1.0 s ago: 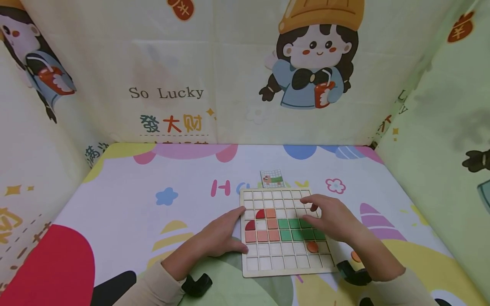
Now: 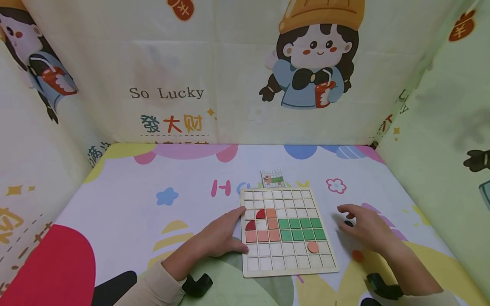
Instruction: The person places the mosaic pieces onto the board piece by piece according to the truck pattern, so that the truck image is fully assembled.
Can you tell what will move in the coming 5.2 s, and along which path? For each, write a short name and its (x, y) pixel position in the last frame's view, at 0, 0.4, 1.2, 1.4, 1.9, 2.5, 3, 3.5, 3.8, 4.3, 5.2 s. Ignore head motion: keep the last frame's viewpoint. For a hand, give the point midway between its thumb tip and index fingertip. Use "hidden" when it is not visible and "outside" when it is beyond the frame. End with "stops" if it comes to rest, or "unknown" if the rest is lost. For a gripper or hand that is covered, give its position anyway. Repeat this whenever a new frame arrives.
small blue semicircle mosaic piece: (348, 224) (349, 224) (340, 223) (338, 222) (333, 220) (312, 216) (288, 214) (271, 218) (266, 220) (263, 224) (260, 225)
right hand: (340, 221) (347, 225) (342, 225) (339, 225) (335, 223) (313, 217) (287, 217) (270, 221) (266, 222) (263, 225) (260, 227)

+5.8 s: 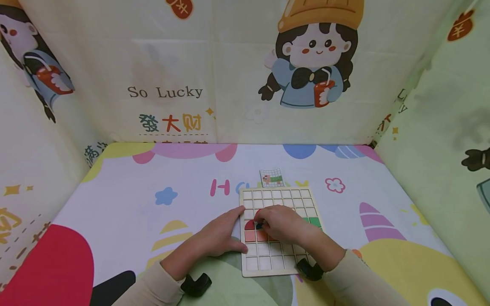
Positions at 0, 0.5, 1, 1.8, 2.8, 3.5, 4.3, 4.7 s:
orange round mosaic piece: (357, 254) (357, 254) (357, 254) (357, 254) (357, 254) (357, 254) (351, 249) (346, 243)
right hand: (258, 226) (264, 222) (291, 219) (315, 224) (339, 239) (352, 250) (352, 248) (347, 247)

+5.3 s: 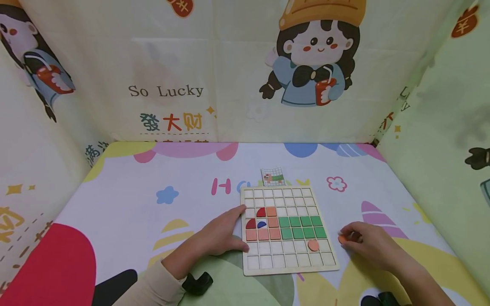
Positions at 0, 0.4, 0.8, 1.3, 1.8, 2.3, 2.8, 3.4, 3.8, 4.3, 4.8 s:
orange round mosaic piece: (342, 240) (337, 237) (331, 234) (306, 236) (285, 239) (270, 243) (266, 246) stops
right hand: (342, 244) (336, 241) (330, 238) (305, 241) (284, 242) (268, 246) (264, 249) stops

